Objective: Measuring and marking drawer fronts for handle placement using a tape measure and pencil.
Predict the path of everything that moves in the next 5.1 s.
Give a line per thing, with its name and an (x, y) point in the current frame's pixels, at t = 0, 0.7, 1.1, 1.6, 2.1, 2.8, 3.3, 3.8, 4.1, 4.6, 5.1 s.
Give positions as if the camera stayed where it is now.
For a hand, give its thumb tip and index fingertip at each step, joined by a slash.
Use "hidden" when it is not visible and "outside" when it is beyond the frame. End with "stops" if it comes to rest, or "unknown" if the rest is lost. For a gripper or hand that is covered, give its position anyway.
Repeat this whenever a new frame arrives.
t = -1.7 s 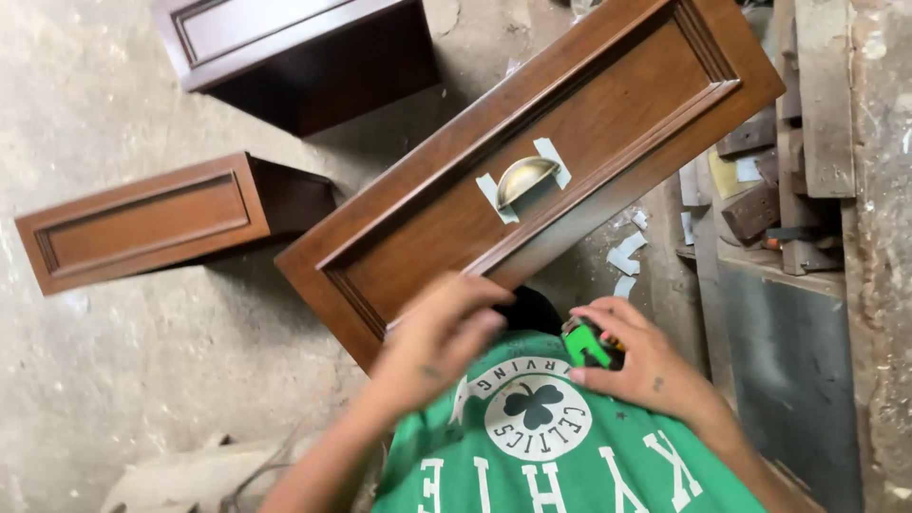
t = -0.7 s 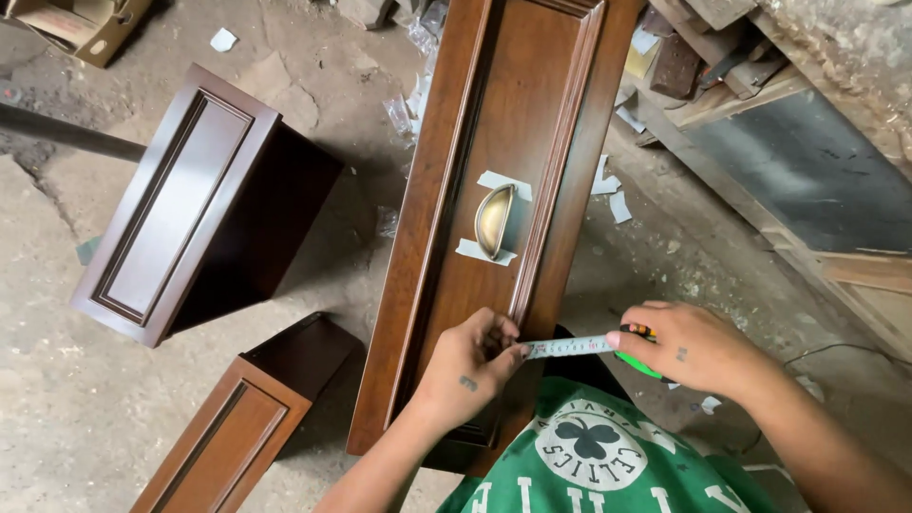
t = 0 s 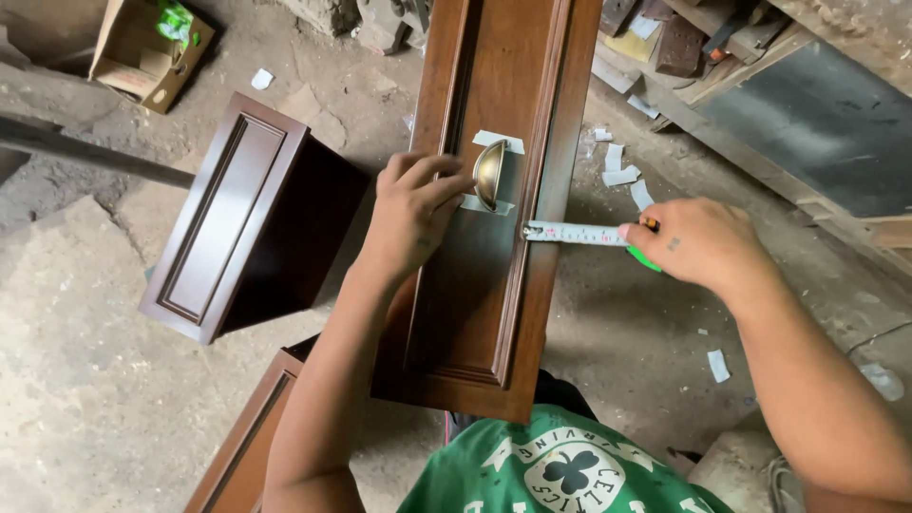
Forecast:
green and black tape measure: (646, 245) (624, 207) (618, 208) (616, 208) (616, 205) (627, 154) stops
brass cup handle: (489, 172) (497, 153) stops
left hand: (463, 190)/(472, 183) (492, 177)/(507, 163) (491, 172)/(506, 158) (497, 179)/(512, 155) (491, 186)/(511, 155) (495, 185)/(513, 163) stops
right hand: (624, 226)/(654, 254) (605, 199)/(625, 225) (601, 200)/(618, 227) (601, 200)/(620, 231) (601, 197)/(617, 222) (619, 151)/(629, 176) (617, 153)/(631, 174) (616, 154)/(631, 173) (615, 153)/(640, 150) (615, 143)/(643, 134) (614, 145)/(642, 137)

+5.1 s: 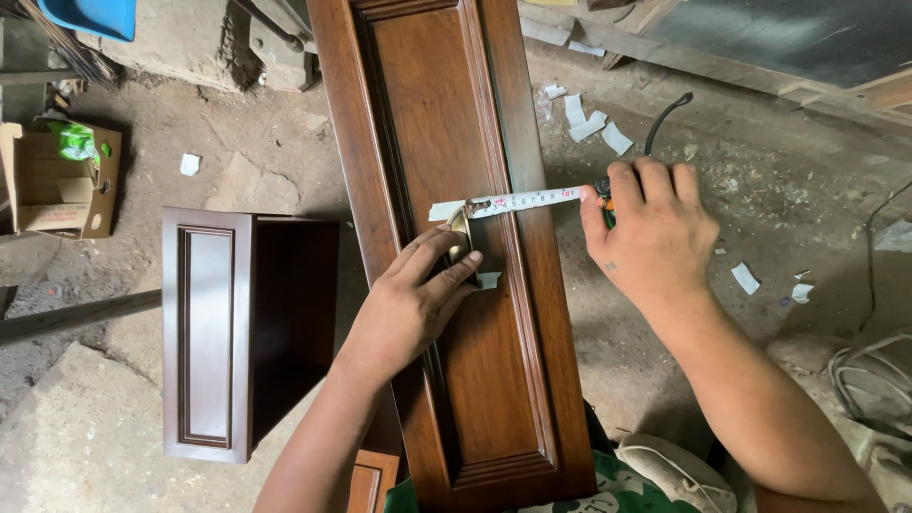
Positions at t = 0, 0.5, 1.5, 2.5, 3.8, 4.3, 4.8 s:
green and black tape measure: (606, 200) (604, 202) (614, 269) (654, 264) hidden hidden (771, 123)
brass cup handle: (459, 234) (458, 234) (460, 234) (462, 243) (463, 263) stops
left hand: (472, 283)/(482, 255) (472, 282)/(482, 254) (471, 287)/(480, 253) (468, 293)/(459, 235) outside (534, 488)/(519, 496) (603, 368)/(591, 373)
right hand: (588, 190)/(617, 171) (587, 190)/(616, 172) (599, 256)/(625, 240) (642, 248)/(660, 241) unknown

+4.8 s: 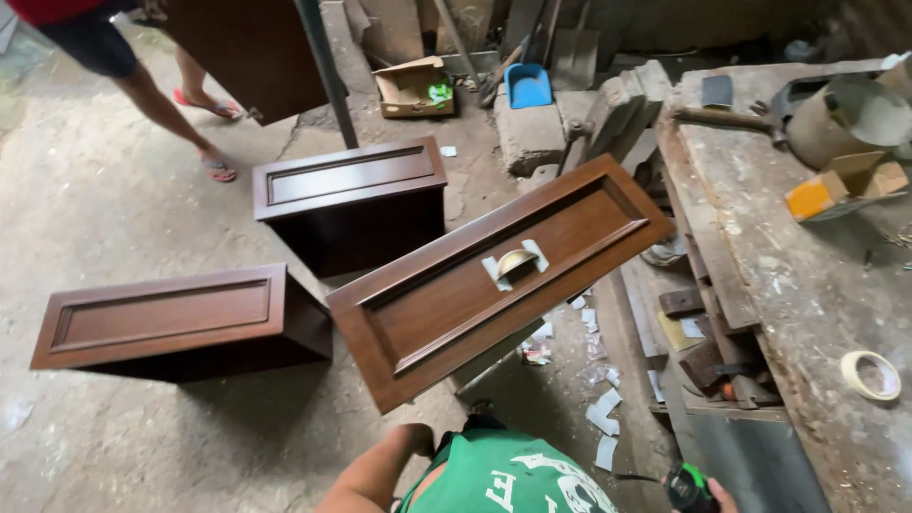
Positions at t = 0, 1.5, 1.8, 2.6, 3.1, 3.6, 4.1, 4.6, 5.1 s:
brass cup handle: (516, 262) (516, 262) (516, 262) (513, 245) (513, 245) (506, 234) stops
left hand: (438, 457)/(427, 454) (591, 366)/(589, 361) (486, 278)/(484, 271) (491, 257)/(491, 254) (480, 254)/(482, 250) (482, 253)/(483, 251) (493, 252)/(490, 246) stops
right hand: (710, 470)/(667, 474) (892, 285)/(902, 282) (650, 238)/(646, 233) (544, 234)/(543, 232) (540, 238)/(536, 234) (547, 238)/(541, 238) (551, 239)/(536, 239) (548, 242)/(537, 241) (537, 242)/(532, 238)

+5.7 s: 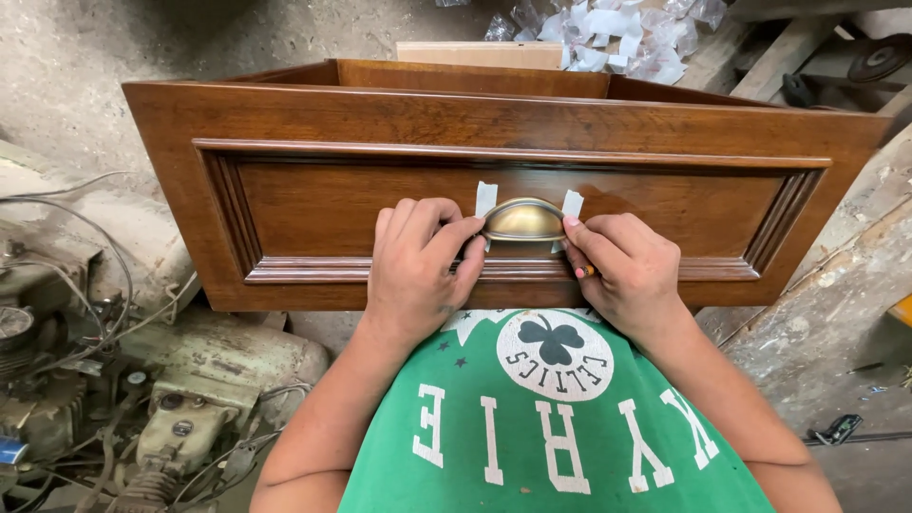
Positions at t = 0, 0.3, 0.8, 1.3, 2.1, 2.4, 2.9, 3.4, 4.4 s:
brass cup handle: (523, 219) (524, 220) (522, 221) (530, 222) (539, 226) (544, 225) (526, 227) hidden hidden
yellow pencil: (589, 271) (589, 270) (587, 268) (585, 266) (581, 261) (578, 253) (568, 253) (577, 241) (537, 336)
left hand: (477, 232)/(479, 223) (478, 232)/(480, 224) (464, 238)/(474, 218) (493, 244)/(508, 229) (514, 239)/(515, 235) (519, 244)/(517, 232) (506, 230)/(510, 222) (531, 224)/(530, 234) (531, 216)/(532, 220)
right hand: (563, 245)/(568, 228) (563, 243)/(567, 230) (563, 243)/(568, 231) (569, 246)/(568, 232) (572, 247)/(574, 234) (572, 246)/(572, 242) (561, 247)/(564, 249) (565, 236)/(570, 241) (513, 324)/(512, 314)

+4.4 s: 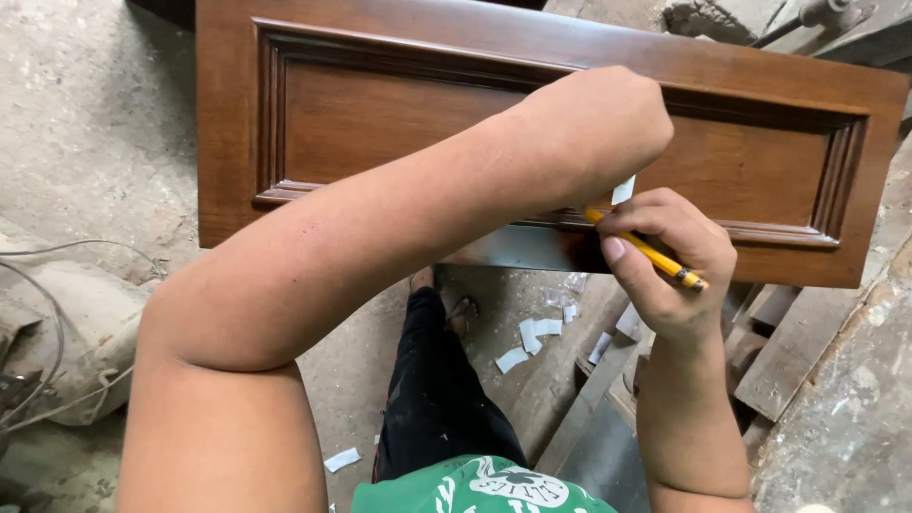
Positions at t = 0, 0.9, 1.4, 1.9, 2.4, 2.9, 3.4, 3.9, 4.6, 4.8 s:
brass cup handle: hidden hidden hidden hidden hidden hidden (615, 174) (608, 155) (666, 408) (741, 450)
yellow pencil: (644, 248) (610, 227) (609, 223) (612, 224) (615, 228) (621, 235) (717, 214) (812, 213) (752, 486) outside
left hand: (602, 154)/(602, 160) (604, 152)/(603, 150) (615, 146)/(611, 146) (611, 145)/(609, 144) (603, 144)/(604, 145) (605, 153)/(604, 156) (580, 163)/(596, 153) (588, 177)/(591, 143) (655, 398)/(671, 396) (730, 450)/(732, 443)
right hand: (611, 235)/(606, 231) (595, 215)/(596, 209) (594, 213)/(591, 204) (597, 215)/(594, 210) (605, 219)/(600, 214) (605, 222)/(601, 220) (744, 230)/(736, 215) (799, 211)/(798, 181) (701, 444)/(728, 418) (769, 480)/(774, 467)

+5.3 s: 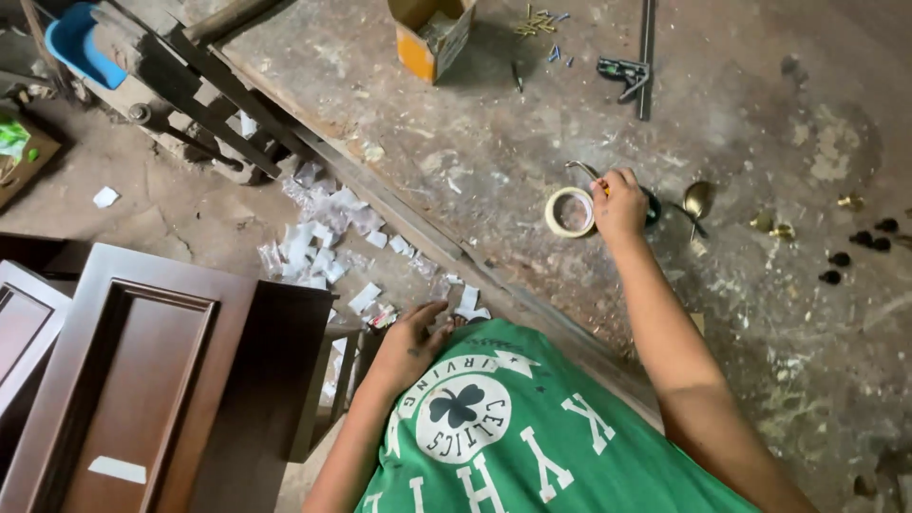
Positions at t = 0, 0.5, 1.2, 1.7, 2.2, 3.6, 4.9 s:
green and black tape measure: (650, 208) (650, 208) (650, 208) (650, 208) (650, 208) hidden outside
brass cup handle: (586, 171) (579, 149) stops
yellow pencil: (604, 185) (608, 159) (733, 201) (678, 186) (635, 176) hidden (130, 434)
left hand: (445, 331)/(446, 305) (431, 320)/(424, 305) (426, 316)/(421, 299) (425, 326)/(408, 310) (417, 347)/(401, 342) (334, 383)/(325, 360) outside
right hand: (594, 182)/(604, 186) (591, 155)/(603, 154) (714, 198)/(722, 205) (654, 183)/(668, 188) (617, 184)/(629, 181) unknown

